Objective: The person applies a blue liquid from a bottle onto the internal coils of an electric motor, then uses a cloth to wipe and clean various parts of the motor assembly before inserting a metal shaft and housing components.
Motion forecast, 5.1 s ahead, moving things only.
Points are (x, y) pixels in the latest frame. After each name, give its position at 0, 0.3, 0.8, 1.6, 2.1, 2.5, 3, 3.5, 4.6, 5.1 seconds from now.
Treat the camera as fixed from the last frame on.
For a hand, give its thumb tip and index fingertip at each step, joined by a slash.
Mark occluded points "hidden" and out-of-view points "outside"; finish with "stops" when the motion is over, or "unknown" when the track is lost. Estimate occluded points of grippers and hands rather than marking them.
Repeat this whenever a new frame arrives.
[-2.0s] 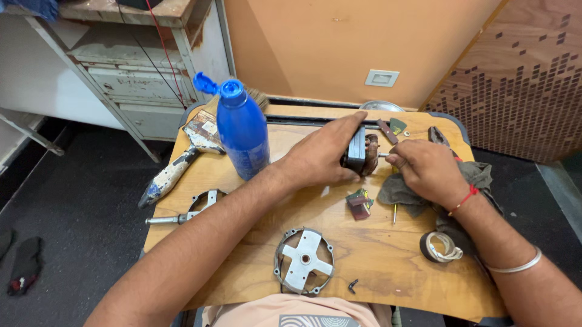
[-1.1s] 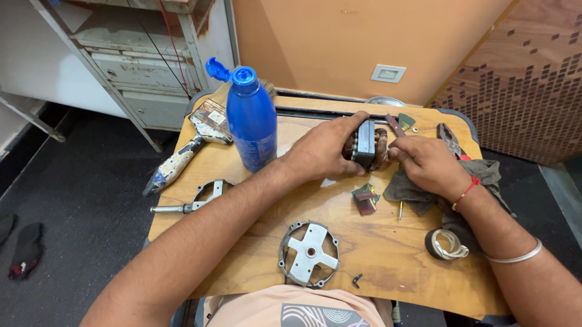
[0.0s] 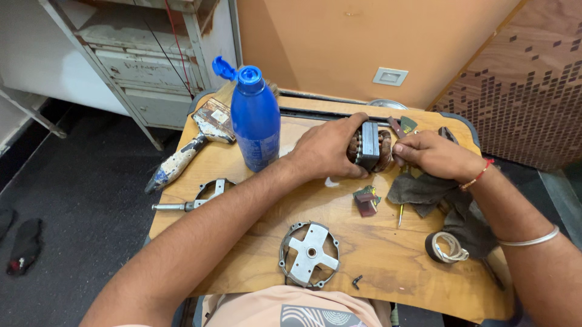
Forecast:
motor stator with copper coils: (370, 147) (369, 146) (383, 153) (416, 142) (375, 136) (358, 136) (332, 189) (318, 180) (310, 184) (314, 186)
metal rotor with shaft: hidden hidden hidden (415, 131) (377, 140) (419, 137) (364, 136) (357, 147) (424, 149) (449, 178)
left hand: (361, 177)/(364, 118) (359, 177)/(353, 124) (365, 175)/(365, 129) (420, 197)/(392, 107) (392, 179)/(366, 100) (376, 194)/(335, 101) (338, 228)/(318, 159) (327, 217)/(311, 157) (318, 223)/(305, 161) (324, 224)/(307, 162)
right hand: (394, 150)/(400, 163) (396, 150)/(396, 145) (403, 173)/(385, 149) (448, 179)/(420, 112) (393, 175)/(389, 163) (428, 151)/(430, 139) (382, 153)/(390, 123) (374, 159)/(379, 148) (443, 164)/(439, 162) (464, 192)/(469, 183)

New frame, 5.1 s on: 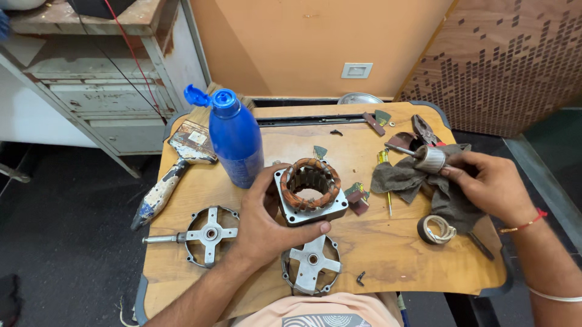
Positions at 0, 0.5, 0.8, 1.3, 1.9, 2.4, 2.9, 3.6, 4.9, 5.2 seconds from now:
motor stator with copper coils: (310, 192) (309, 192) (310, 191) (308, 190) (303, 195) (291, 194) (274, 167) (276, 143) (260, 163) (259, 179)
blue flip-top bottle: (236, 141) (236, 141) (236, 141) (236, 141) (268, 91) (378, 119) (371, 145) (364, 151) (350, 112) (349, 122)
dark grey cloth: (436, 189) (443, 185) (463, 167) stops
left hand: (326, 228)/(299, 169) (325, 227)/(300, 169) (327, 225)/(300, 167) (328, 223)/(301, 170) (320, 235)/(299, 171) (312, 234)/(296, 169) (287, 202)/(277, 133) (281, 173)/(282, 108) (261, 195)/(253, 138) (322, 149)/(319, 85)
right hand: (446, 171)/(450, 162) (446, 176)/(449, 167) (443, 151)/(451, 134) (271, 147)/(240, 87) (269, 130)/(255, 86) (368, 152)/(373, 84) (372, 162)/(375, 111) (363, 169)/(359, 119) (333, 130)/(368, 76) (327, 146)/(370, 94)

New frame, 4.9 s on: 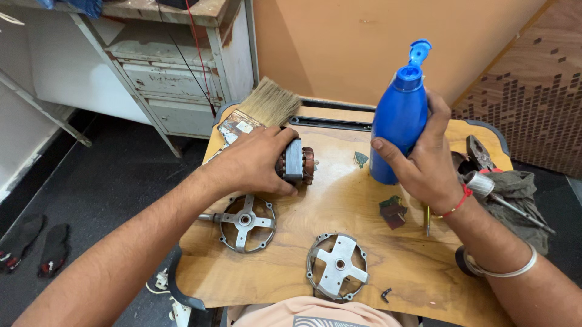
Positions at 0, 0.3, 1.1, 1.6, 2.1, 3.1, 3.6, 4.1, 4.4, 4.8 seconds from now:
motor stator with copper coils: (296, 163) (302, 179) (302, 179) (302, 179) (302, 179) (296, 146) (280, 146) (279, 145) stops
blue flip-top bottle: (398, 125) (396, 136) (408, 144) (412, 146) (419, 144) (381, 155) (376, 146) (375, 145) stops
left hand: (291, 195)/(293, 138) (365, 159)/(373, 94) (423, 136)/(452, 85) (433, 132)/(455, 86) (298, 200)/(315, 114) (308, 187)/(300, 113) (311, 186)/(295, 110) (310, 183)/(293, 110) (313, 179)/(288, 111) (316, 175)/(289, 112)
right hand: (376, 141)/(425, 90) (367, 156)/(423, 109) (373, 167)/(433, 114) (401, 159)/(473, 86) (382, 168)/(473, 96) (375, 176)/(387, 121) (402, 172)/(356, 123) (408, 174)/(339, 128) (414, 170)/(337, 129) (413, 158)/(336, 129)

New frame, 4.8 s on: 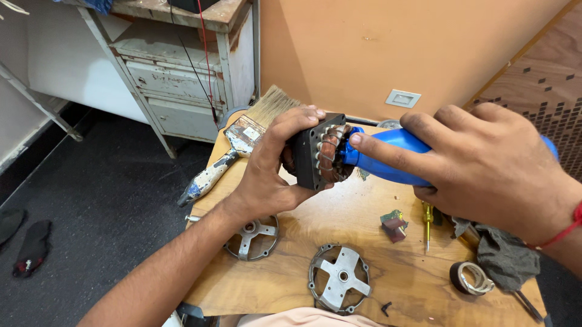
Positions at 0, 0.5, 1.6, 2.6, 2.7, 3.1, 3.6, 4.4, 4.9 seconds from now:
motor stator with copper coils: (319, 152) (319, 149) (297, 149) (303, 158) (301, 155) (306, 153) (311, 149) (304, 149) (302, 158)
blue flip-top bottle: (402, 157) (398, 154) (423, 170) (414, 136) stops
left hand: (331, 185)/(314, 123) (331, 185)/(313, 123) (251, 154)/(315, 136) (306, 122)/(319, 151) (296, 126)/(319, 157) (295, 141)/(328, 154) (321, 123)/(346, 129) (297, 190)/(289, 74) (294, 180)/(315, 120)
right hand: (424, 175)/(353, 143) (423, 183)/(355, 135) (405, 213)/(389, 141) (359, 166)/(429, 94) (362, 167)/(417, 91) (387, 185)/(442, 142) (319, 185)/(327, 103) (314, 166)/(306, 123) (308, 167)/(297, 139)

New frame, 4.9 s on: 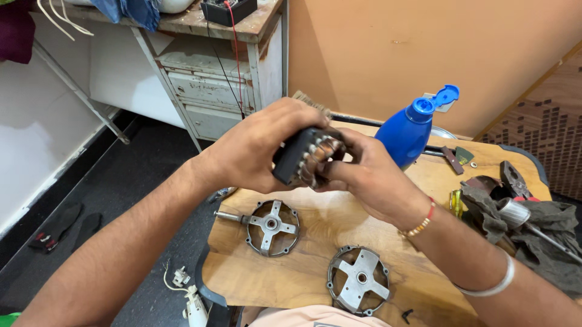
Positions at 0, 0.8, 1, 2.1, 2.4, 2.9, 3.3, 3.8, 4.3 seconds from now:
motor stator with copper coils: (309, 156) (315, 149) (324, 154) (329, 163) (322, 170) (321, 171) (331, 163) (343, 144) (344, 135)
blue flip-top bottle: (404, 138) (387, 147) (397, 152) (417, 159) (420, 161) (424, 161) (428, 161) (441, 138) (436, 133)
left hand: (306, 178)/(323, 121) (316, 185)/(322, 121) (325, 191)/(332, 128) (324, 199)/(347, 142) (318, 176)/(346, 147) (314, 164)/(346, 155) (321, 189)/(351, 133) (346, 190)/(351, 112) (359, 162)/(326, 119)
right hand: (320, 166)/(310, 140) (368, 179)/(389, 115) (407, 181)/(388, 122) (427, 193)/(389, 133) (426, 191)/(387, 137) (434, 180)/(384, 142) (450, 164)/(384, 143) (467, 140)/(396, 118) (478, 147)/(399, 106)

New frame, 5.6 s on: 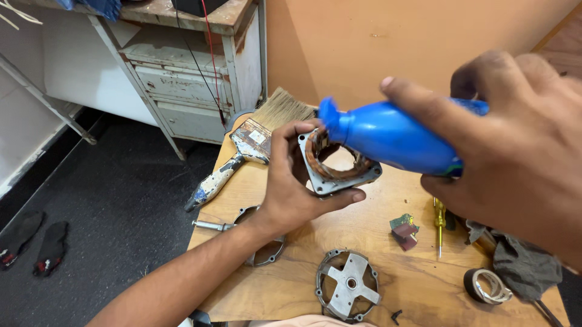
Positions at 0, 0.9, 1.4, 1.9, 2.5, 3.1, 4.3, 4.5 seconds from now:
motor stator with copper coils: (336, 161) (318, 110) (295, 148) (325, 170) (431, 194) (411, 214) (353, 202) (355, 205)
metal rotor with shaft: hidden hidden (507, 211) (507, 211) (507, 211) (487, 206) (466, 154) (460, 158)
blue flip-top bottle: (409, 137) (387, 114) (364, 127) (369, 125) stops
left hand: (361, 199)/(314, 128) (306, 133)/(332, 68) (297, 158)/(280, 117) (320, 152)/(313, 139) (434, 163)/(405, 156) (415, 204)/(385, 163) (346, 193)/(322, 150) (347, 195)/(323, 151)
right hand: (439, 167)/(393, 87) (365, 141)/(400, 82) (349, 152)/(384, 90) (381, 204)/(376, 159) (474, 210)/(433, 195) (474, 220)/(480, 195) (464, 137)/(492, 140) (459, 140)/(498, 139)

